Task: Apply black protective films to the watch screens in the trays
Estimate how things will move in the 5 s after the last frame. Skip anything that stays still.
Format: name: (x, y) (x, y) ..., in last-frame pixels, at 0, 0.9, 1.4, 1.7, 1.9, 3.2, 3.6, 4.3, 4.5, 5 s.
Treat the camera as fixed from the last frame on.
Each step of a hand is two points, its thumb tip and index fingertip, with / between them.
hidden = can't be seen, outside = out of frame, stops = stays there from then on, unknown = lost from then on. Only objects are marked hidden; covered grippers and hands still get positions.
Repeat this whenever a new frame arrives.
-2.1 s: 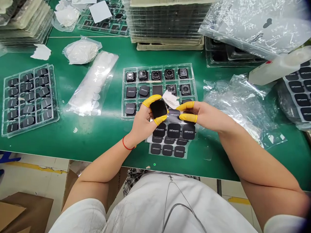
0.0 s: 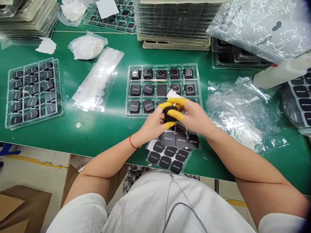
black square smartwatch: (170, 115) (163, 89) stops
black square smartwatch: (175, 89) (176, 87) (168, 116) (169, 116) (170, 115) (169, 110) (170, 116) (172, 118) (172, 118) (177, 85)
black protective film with logo: (170, 114) (162, 89) stops
black protective film with logo: hidden hidden hidden hidden hidden hidden (179, 115) (173, 118) (173, 118) (177, 85)
left hand: (175, 123)/(172, 105) (169, 118)/(172, 108) (177, 125)/(174, 108) (174, 125)/(173, 109) (176, 125)/(174, 109) (176, 120)/(169, 99) (177, 126)/(174, 108) (176, 128)/(177, 110) (177, 128)/(176, 110) (173, 120)/(170, 100)
right hand: (170, 111)/(166, 102) (179, 85)/(177, 84) (172, 119)/(167, 120) (217, 93)/(217, 87) (190, 94)/(189, 87) (173, 117)/(169, 116) (181, 110)/(178, 110) (177, 114)/(174, 115) (175, 114)/(174, 112) (180, 81)/(178, 79)

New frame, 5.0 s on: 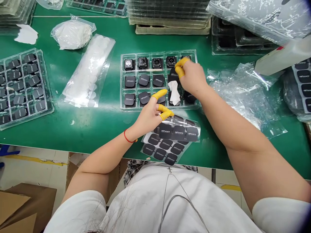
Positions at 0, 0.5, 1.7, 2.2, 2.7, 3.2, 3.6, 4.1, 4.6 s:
black square smartwatch: (187, 79) (187, 79) (169, 111) (167, 109) (169, 107) (170, 108) (152, 90) (154, 91) (169, 110)
sheet of black protective films: (171, 137) (171, 141) (171, 142) (173, 140) (170, 142) (172, 139) (171, 115) (172, 117) (170, 141)
small white wiping cloth: (174, 93) (174, 93) (174, 93) (174, 93) (163, 117) (169, 98) (176, 86) stops
black protective film with logo: hidden hidden hidden hidden hidden hidden (191, 97) (190, 95) (176, 112)
left hand: (170, 112)/(167, 92) (172, 116)/(172, 99) (180, 122)/(170, 91) (177, 118)/(171, 100) (178, 122)/(173, 101) (177, 117)/(171, 97) (162, 101)/(151, 72) (163, 101)/(156, 77) (177, 121)/(175, 101)
right hand: (177, 70)/(175, 68) (185, 83)/(187, 76) (170, 110)/(163, 103) (218, 83)/(222, 71) (171, 110)/(167, 111) (174, 99)/(169, 95) (186, 92)/(184, 87) (195, 94)/(192, 89) (180, 106)/(179, 105)

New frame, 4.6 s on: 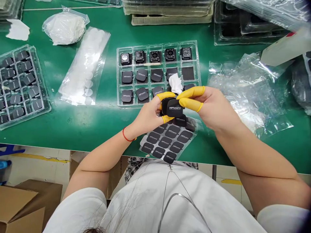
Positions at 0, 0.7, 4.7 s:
black square smartwatch: (168, 106) (170, 109) (189, 73)
sheet of black protective films: (169, 138) (168, 138) (126, 75)
black protective film with logo: (175, 108) (171, 109) (189, 73)

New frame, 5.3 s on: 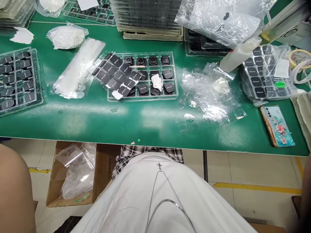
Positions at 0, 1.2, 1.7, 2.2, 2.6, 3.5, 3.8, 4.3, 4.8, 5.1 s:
black square smartwatch: (165, 60) (165, 60) (165, 60) (165, 60) (166, 65) (164, 112) (158, 111) (156, 108) (155, 104) (152, 101)
small white wiping cloth: (157, 82) (157, 82) (157, 82) (157, 82) (157, 82) (157, 82) (157, 82) (157, 82) (156, 80) (153, 98)

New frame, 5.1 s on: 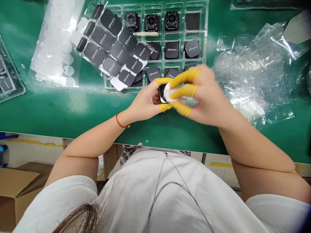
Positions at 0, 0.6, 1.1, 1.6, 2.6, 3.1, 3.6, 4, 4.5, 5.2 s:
black square smartwatch: (165, 93) (166, 95) (166, 92) (72, 46) (130, 74) (141, 69) (164, 100) (163, 100) (163, 100) outside
sheet of black protective films: (114, 48) (114, 48) (114, 48) (115, 55) (165, 116) (167, 103) (167, 125) (167, 125) (167, 125) (169, 119)
small white wiping cloth: (169, 93) (166, 99) (185, 65) (221, 49) (231, 41) stops
black protective film with logo: hidden hidden hidden hidden (227, 78) (192, 67) (166, 100) (165, 100) (165, 100) outside
left hand: (173, 107)/(172, 87) (176, 112)/(176, 88) (173, 105)/(170, 78) (85, 41)/(65, 31) unknown
right hand: (171, 95)/(169, 94) (162, 102)/(161, 99) (182, 76)/(183, 77) (208, 51)/(214, 37) (208, 77)/(185, 71) (207, 59)/(207, 58) (166, 91)/(166, 89) (167, 91)/(166, 89) (167, 91)/(165, 90) outside

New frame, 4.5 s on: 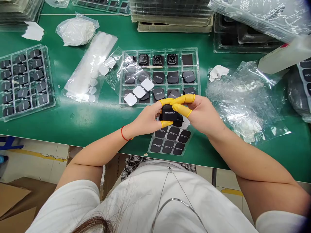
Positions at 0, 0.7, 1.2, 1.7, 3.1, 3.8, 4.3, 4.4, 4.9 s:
black square smartwatch: (169, 113) (193, 49) (190, 53) (188, 57) stops
black square smartwatch: (172, 59) (172, 59) (171, 59) (167, 95) (162, 116) (163, 102) (160, 97) (161, 99) (166, 104)
sheet of black protective films: (171, 136) (173, 131) (171, 130) (172, 128) (168, 141) (174, 121) (174, 120) (174, 123) (174, 136)
small white wiping cloth: (219, 72) (219, 72) (219, 72) (219, 72) (166, 112) (198, 83) stops
black protective film with logo: (170, 113) (193, 48) (190, 53) (188, 57) stops
left hand: (173, 123)/(176, 103) (170, 115)/(171, 94) (166, 114)/(171, 98) (171, 112)/(165, 88) (175, 125)/(174, 106) (172, 113)/(168, 94) (171, 109)/(163, 89) (171, 110)/(163, 89) (174, 115)/(169, 97)
right hand: (171, 106)/(169, 106) (197, 47)/(195, 48) (174, 61)/(179, 58) (176, 99)/(167, 98) (170, 113)/(163, 116) (185, 100)/(183, 95) (181, 107)/(176, 101) (181, 105)/(177, 101) (187, 100)/(184, 100)

